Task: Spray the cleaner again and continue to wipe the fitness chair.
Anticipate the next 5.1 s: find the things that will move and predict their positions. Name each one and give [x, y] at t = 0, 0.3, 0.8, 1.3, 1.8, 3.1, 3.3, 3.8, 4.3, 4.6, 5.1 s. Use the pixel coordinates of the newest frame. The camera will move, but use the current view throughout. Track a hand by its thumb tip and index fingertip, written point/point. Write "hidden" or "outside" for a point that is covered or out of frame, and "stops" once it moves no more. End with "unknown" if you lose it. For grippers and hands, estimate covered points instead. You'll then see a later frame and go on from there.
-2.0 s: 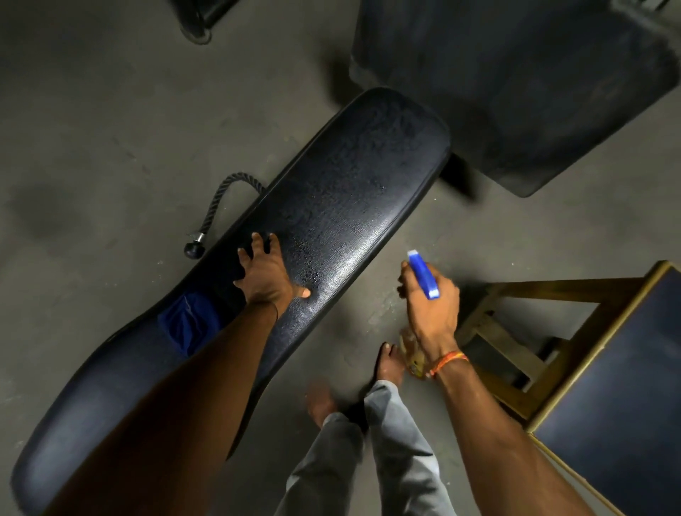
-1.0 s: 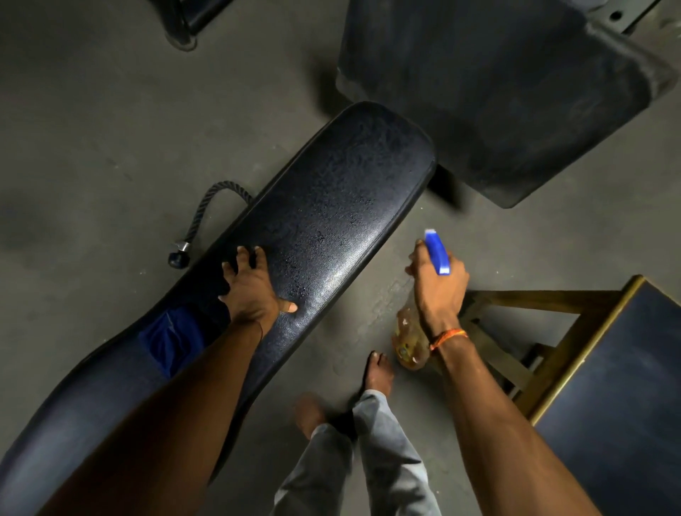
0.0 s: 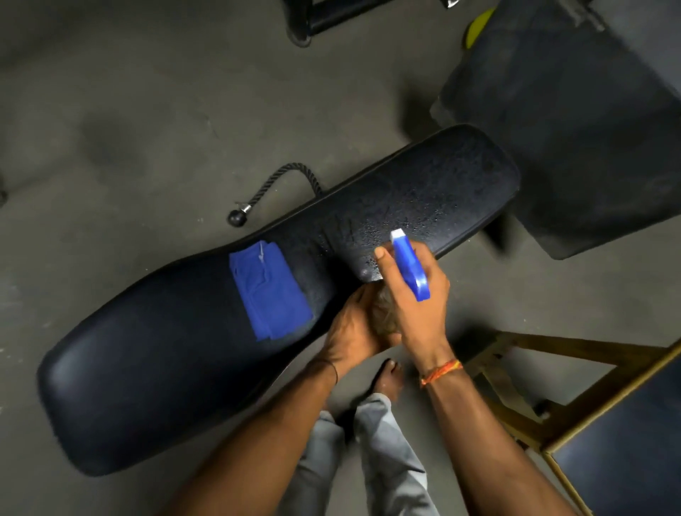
clear spray bottle with blue trigger head: [398, 289] [349, 266] [236, 266] [195, 288] [192, 292] [172, 327] stops
folded blue towel: [269, 289] [269, 289] [269, 289] [269, 289] [269, 289] [296, 255] [299, 264] [297, 256] [307, 242] [323, 268] [337, 263]
left hand: [396, 314]/[386, 288] [383, 311]/[360, 279] [265, 300]/[229, 262] [227, 324]/[177, 278] [238, 319]/[177, 296] [276, 282]/[257, 257] stops
right hand: [380, 255]/[386, 258] [368, 271]/[374, 249] [321, 287]/[313, 278] [294, 313]/[276, 294] [304, 314]/[288, 292] [284, 253]/[277, 222] [293, 264]/[286, 230] [285, 254]/[282, 222] [285, 238]/[288, 207] [308, 261]/[309, 227] [323, 256]/[326, 225]

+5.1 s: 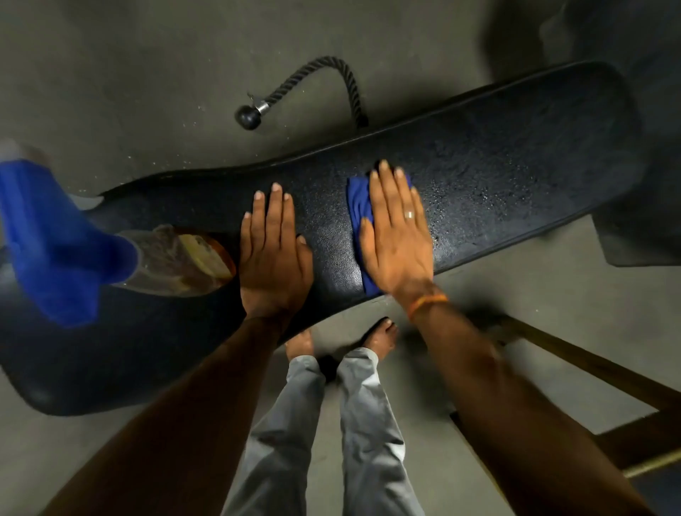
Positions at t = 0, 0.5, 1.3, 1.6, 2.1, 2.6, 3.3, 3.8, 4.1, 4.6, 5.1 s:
folded blue towel: [384, 232] [404, 229] [447, 169] [465, 164] [495, 157] [516, 148] [554, 126] [565, 112] [567, 155] [591, 162] [617, 152]
left hand: [296, 238]/[278, 195] [304, 234]/[282, 192] [357, 190]/[334, 149] [356, 190]/[333, 150] [437, 165]/[427, 120] [436, 161]/[426, 116] [434, 163]/[426, 116] [435, 162]/[424, 117] [436, 163]/[423, 120] [524, 137]/[506, 91] [524, 138]/[507, 92]
right hand: [367, 218]/[381, 173] [381, 219]/[388, 174] [430, 155]/[446, 112] [446, 146]/[462, 105] [480, 140]/[493, 100] [499, 132]/[515, 92] [543, 110]/[561, 74] [556, 94]/[571, 60] [554, 136]/[569, 99] [582, 146]/[595, 109] [609, 137]/[625, 101]

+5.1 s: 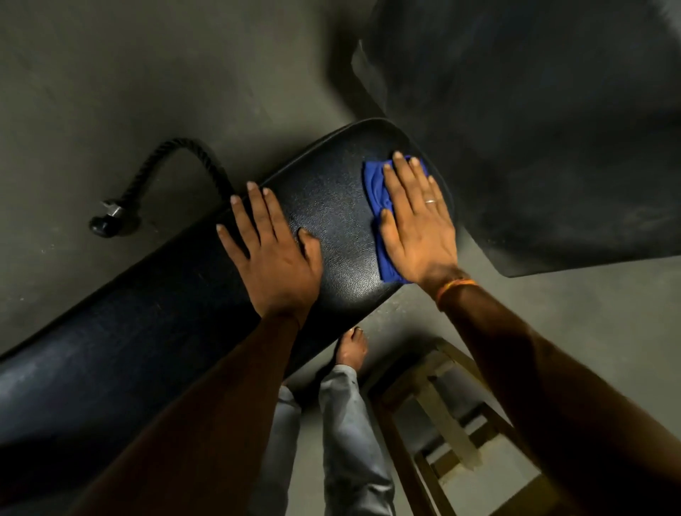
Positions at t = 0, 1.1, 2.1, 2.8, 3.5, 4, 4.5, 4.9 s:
folded blue towel: [402, 219] [333, 237] [339, 224] [350, 213] [338, 217] [324, 248] [299, 249] [292, 290]
left hand: [300, 232]/[259, 193] [286, 233]/[261, 196] [373, 218]/[327, 207] [333, 219]/[312, 219] [364, 200]/[333, 162] [347, 233]/[333, 190] [324, 237]/[309, 194] [320, 283]/[302, 239]
right hand: [383, 209]/[390, 165] [337, 212]/[326, 175] [394, 179]/[398, 138] [395, 181]/[397, 137] [395, 179]/[397, 137] [372, 206]/[358, 161] [351, 214]/[349, 165] [351, 211]/[349, 164]

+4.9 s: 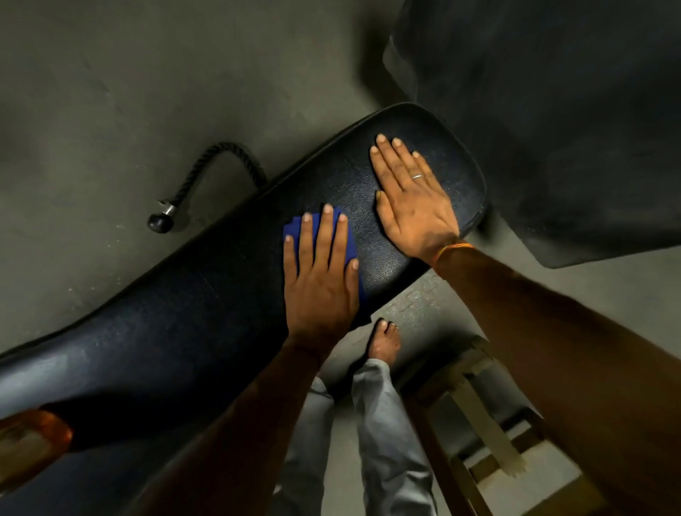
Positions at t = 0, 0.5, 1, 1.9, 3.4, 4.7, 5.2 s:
folded blue towel: [323, 266] [314, 264] [313, 257] [254, 249] [219, 338] [151, 368] [128, 366]
left hand: [350, 259]/[333, 218] [339, 257]/[318, 218] [335, 241]/[310, 202] [266, 229]/[241, 195] [240, 322]/[214, 284] [173, 352]/[140, 320] [137, 348]/[102, 319]
right hand: [380, 191]/[378, 145] [378, 190]/[378, 145] [372, 199]/[377, 154] [312, 245]/[302, 202] [261, 276]/[267, 227] [224, 322]/[204, 283] [224, 325]/[201, 286]

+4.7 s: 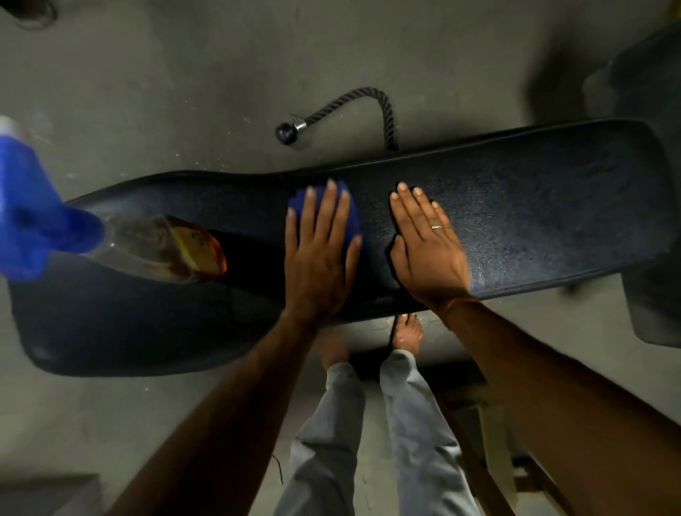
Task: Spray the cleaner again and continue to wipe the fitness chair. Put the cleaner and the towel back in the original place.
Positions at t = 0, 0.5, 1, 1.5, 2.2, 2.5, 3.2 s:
clear spray bottle with blue trigger head: [98, 234] [98, 234] [98, 234] [98, 234] [217, 220] [444, 355] outside
folded blue towel: [325, 243] [303, 232] [290, 280] [284, 286] [368, 352] outside outside
left hand: [352, 238]/[336, 197] [323, 219]/[303, 180] [301, 287]/[286, 248] [231, 310]/[188, 306] [255, 311]/[225, 277] [424, 447]/[396, 392] outside
right hand: [400, 234]/[400, 192] [401, 237]/[399, 194] [355, 251]/[361, 232] [291, 309]/[316, 287] [366, 364]/[382, 359] outside outside

